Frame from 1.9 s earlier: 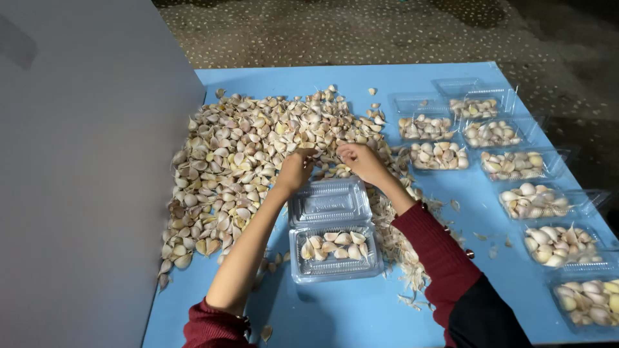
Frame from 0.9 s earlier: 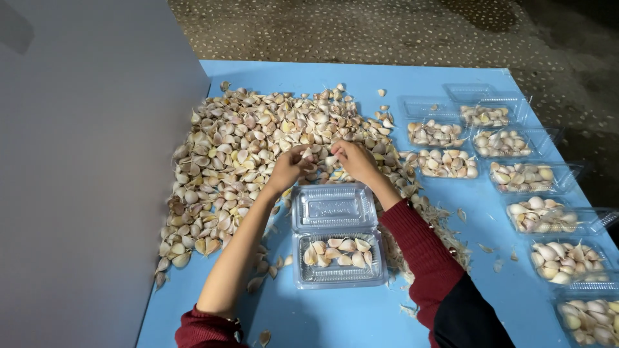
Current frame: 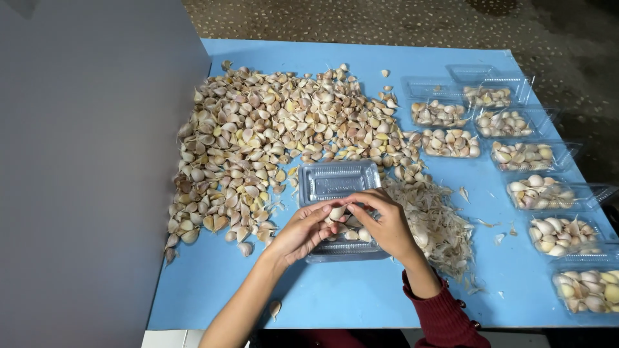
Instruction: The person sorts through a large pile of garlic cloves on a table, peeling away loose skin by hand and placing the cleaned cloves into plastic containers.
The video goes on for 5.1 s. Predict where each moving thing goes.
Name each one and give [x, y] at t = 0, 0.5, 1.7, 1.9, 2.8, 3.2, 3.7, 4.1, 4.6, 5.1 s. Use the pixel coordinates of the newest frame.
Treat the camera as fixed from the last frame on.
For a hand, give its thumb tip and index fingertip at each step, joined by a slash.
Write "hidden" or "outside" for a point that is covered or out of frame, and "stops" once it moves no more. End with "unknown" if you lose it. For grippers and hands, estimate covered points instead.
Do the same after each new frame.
plump white garlic clove: [337, 213] [341, 211] [338, 206] [337, 206] [335, 219] [336, 221] [325, 209] [332, 205] [343, 206] [352, 208]
pale garlic clove: hidden hidden hidden hidden hidden [319, 221] [323, 221] [326, 222] [331, 222] [336, 221]
left hand: [329, 207]/[343, 200] [333, 213]/[340, 207] [331, 210]/[336, 204] [329, 211]/[335, 204] [332, 214]/[341, 210] [334, 215]/[339, 212] [319, 204]/[328, 199] [325, 205]/[336, 196] [327, 224]/[347, 200] [343, 234]/[341, 194]
right hand: [349, 205]/[343, 198] [355, 201]/[347, 201] [347, 207]/[343, 206] [345, 211]/[344, 205] [344, 214]/[341, 214] [343, 214]/[339, 211] [354, 211]/[348, 210] [406, 187]/[403, 183] [345, 216]/[343, 198] [352, 214]/[351, 206]

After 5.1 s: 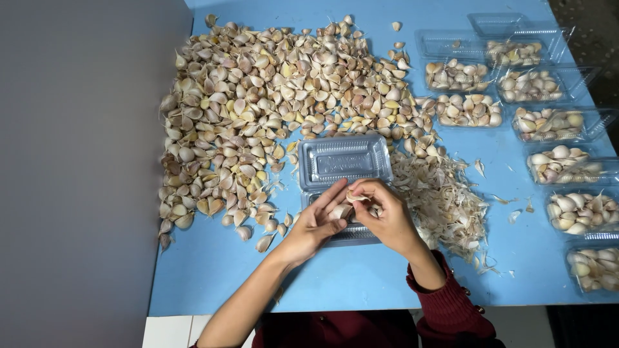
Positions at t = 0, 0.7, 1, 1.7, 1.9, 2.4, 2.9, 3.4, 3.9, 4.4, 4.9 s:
plump white garlic clove: [356, 197] [370, 188] [364, 203] [346, 221] [349, 221] [349, 219] [350, 220] [350, 228] stops
pale garlic clove: [339, 212] [325, 194] [326, 200] [329, 207] [333, 213] [339, 223] [339, 222] [339, 226] [333, 230] stops
left hand: [346, 227]/[344, 180] [330, 199]/[325, 182] [337, 207]/[335, 189] [338, 215]/[336, 199] [340, 221]/[340, 207] [337, 232]/[340, 221] [339, 228]/[334, 221] [338, 223]/[336, 216] [311, 187]/[314, 183] [337, 124]/[346, 119] [340, 122]/[334, 115]
right hand: [356, 203]/[355, 195] [367, 196]/[360, 179] [363, 210]/[354, 196] [355, 225]/[365, 227] [359, 221]/[368, 223] [354, 224]/[360, 224] [352, 222]/[358, 225] [350, 219]/[350, 221] [374, 191]/[370, 188] [376, 124]/[368, 120] [360, 129]/[358, 122]

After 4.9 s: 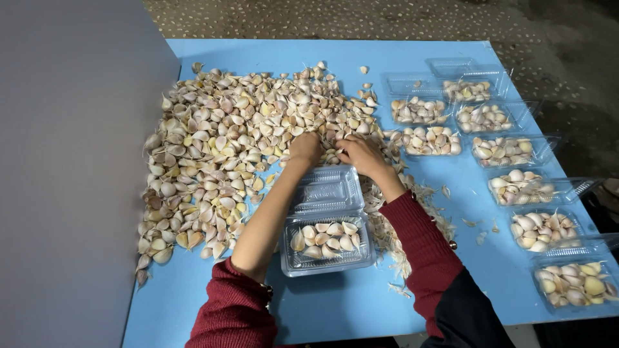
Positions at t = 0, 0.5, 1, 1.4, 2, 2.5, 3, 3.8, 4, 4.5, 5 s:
garlic clove with long pointed tip: hidden hidden hidden hidden [327, 207] [322, 218] [330, 225] stops
small pale garlic clove: hidden hidden [309, 141] [300, 169] [301, 200] [303, 228] [309, 233] [313, 237] [312, 236] stops
left hand: [322, 153]/[316, 147] [321, 157]/[326, 145] [320, 149]/[320, 139] [299, 171]/[301, 157] [320, 217]/[319, 200] [319, 223]/[320, 208] [328, 232]/[329, 219] [335, 237]/[336, 227] [334, 237]/[334, 226] stops
right hand: [340, 158]/[338, 152] [333, 157]/[331, 147] [328, 155]/[333, 150] [335, 158]/[334, 151] [335, 215]/[335, 207] [327, 226]/[324, 216] [336, 225]/[334, 223] [340, 227]/[337, 226] [342, 225]/[338, 225] [340, 226]/[338, 222] [340, 224]/[340, 219]

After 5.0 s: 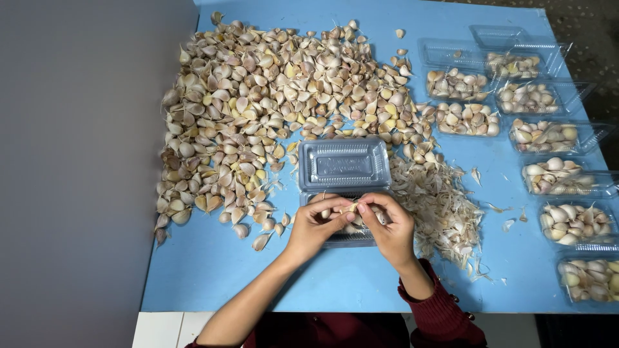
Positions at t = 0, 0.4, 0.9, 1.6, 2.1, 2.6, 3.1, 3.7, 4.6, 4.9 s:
left hand: [354, 217]/[351, 202] [350, 214]/[347, 199] [352, 215]/[348, 200] [350, 212]/[346, 198] [350, 213]/[346, 199] [352, 215]/[348, 201] [348, 210]/[350, 198] [353, 212]/[357, 201] [342, 205]/[350, 195] [338, 204]/[348, 194]

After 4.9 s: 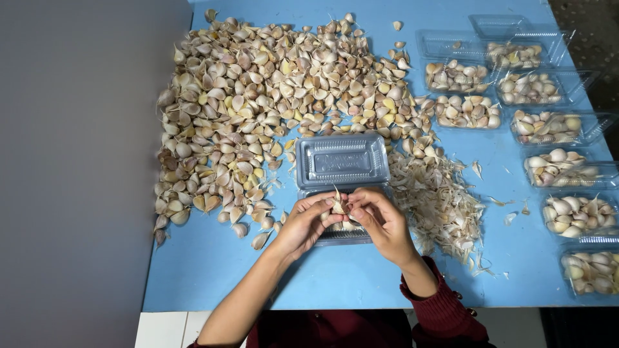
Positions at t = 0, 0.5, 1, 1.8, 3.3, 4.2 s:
left hand: [335, 201]/[344, 191] [339, 203]/[347, 193] [339, 201]/[348, 193] [342, 208]/[346, 199] [327, 195]/[332, 189] [332, 202]/[338, 195]
right hand: [357, 211]/[352, 201] [355, 210]/[349, 209] [365, 206]/[358, 206] [370, 206]/[373, 183] [367, 174]/[370, 175] [371, 196]/[365, 183]

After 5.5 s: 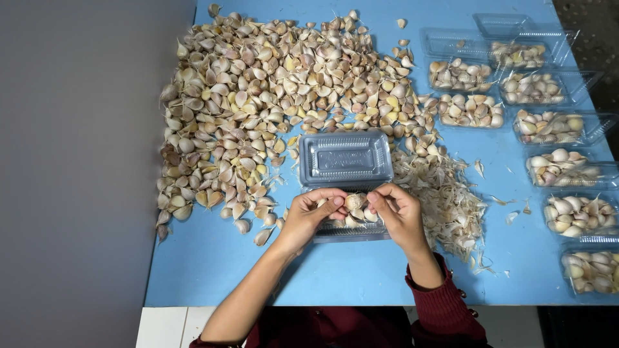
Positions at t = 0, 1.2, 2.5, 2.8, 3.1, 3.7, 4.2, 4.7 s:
garlic clove with long pointed tip: [353, 202] [342, 196] [336, 192] [334, 193] [339, 202] [351, 220] [359, 223] hidden
small pale garlic clove: [322, 203] hidden hidden hidden hidden [372, 217] [374, 223] [375, 224]
left hand: [342, 199]/[346, 195] [343, 203]/[340, 173] [334, 194]/[341, 183] [334, 195]/[339, 186] [337, 198]/[335, 190] [358, 229]/[363, 214] [365, 229]/[367, 222] [362, 228]/[367, 227]
right hand: [372, 193]/[369, 201] [361, 197]/[359, 186] [372, 203]/[366, 200] [428, 173]/[424, 173] [410, 184]/[409, 169] [379, 222]/[364, 210] [381, 224]/[366, 215] [378, 221]/[366, 211]

